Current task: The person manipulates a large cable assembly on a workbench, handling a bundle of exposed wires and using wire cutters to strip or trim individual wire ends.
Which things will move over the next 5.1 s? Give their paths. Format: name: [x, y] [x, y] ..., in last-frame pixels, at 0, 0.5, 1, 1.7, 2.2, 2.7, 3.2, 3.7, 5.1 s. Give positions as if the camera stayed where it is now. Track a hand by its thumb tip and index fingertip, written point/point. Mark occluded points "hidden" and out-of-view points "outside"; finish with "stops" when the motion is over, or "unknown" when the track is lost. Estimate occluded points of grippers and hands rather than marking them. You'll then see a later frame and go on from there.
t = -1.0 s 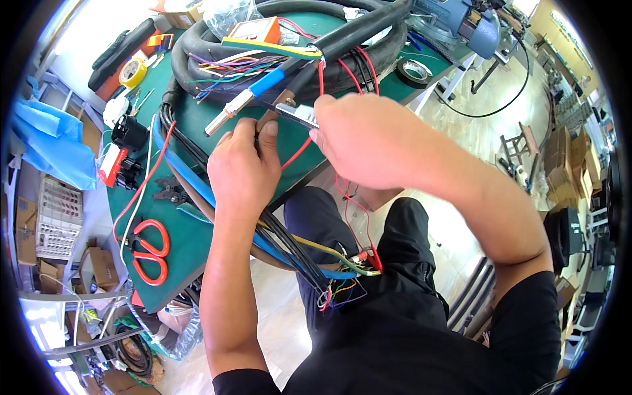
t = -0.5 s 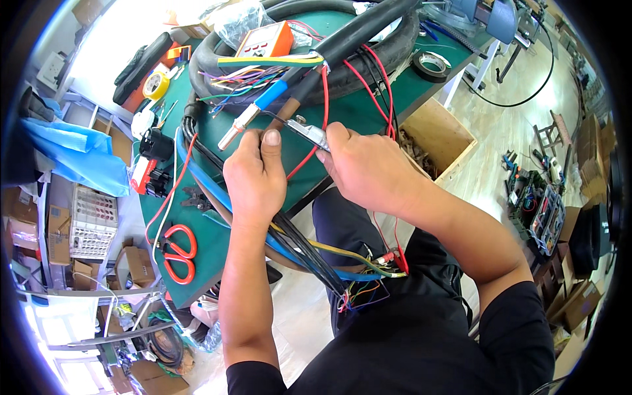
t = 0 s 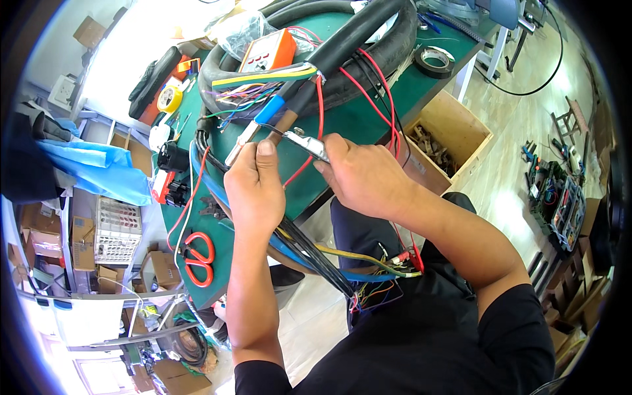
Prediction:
silver utility knife: [310, 145] [299, 145] [293, 143] [270, 146] [266, 146] [278, 148] [317, 185] [447, 156] [409, 161]
thick black cable with exposed colored wires: [318, 67] [329, 53] [337, 44] [355, 37] [370, 35] [374, 39] [349, 67] [352, 91] [358, 90]
left hand: [265, 139]/[270, 166] [252, 124]/[237, 160] [242, 106]/[230, 156] [254, 93]/[253, 149] [274, 90]/[271, 167] [292, 103]/[290, 181] [283, 151]/[287, 183] [336, 177]/[368, 183] [354, 179]/[385, 156]
right hand: [321, 167]/[336, 155] [303, 171]/[321, 158] [293, 170]/[308, 153] [253, 165]/[269, 145] [229, 155]/[249, 139] [211, 154]/[210, 160] [279, 193]/[279, 190] [432, 182]/[430, 153] [423, 178]/[405, 148]

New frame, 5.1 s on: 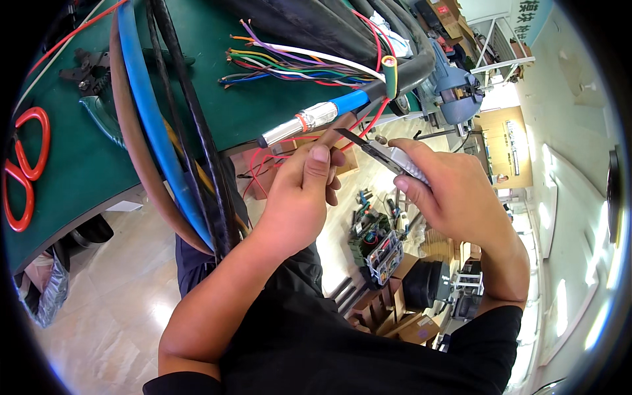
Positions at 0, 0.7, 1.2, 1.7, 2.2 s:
silver utility knife: [395, 161] [391, 160] [392, 155] [409, 164] [410, 182]
thick black cable with exposed colored wires: [395, 79] [391, 79] [383, 79] [387, 90] [391, 104]
left hand: [322, 143]/[343, 139] [331, 152]/[339, 138] [334, 154]/[344, 143] [351, 170]/[358, 158] [337, 178]/[364, 183]
right hand: [401, 181]/[400, 149] [401, 183]/[406, 157] [405, 177]/[410, 151] [419, 188]/[423, 164] [400, 233]/[403, 175]

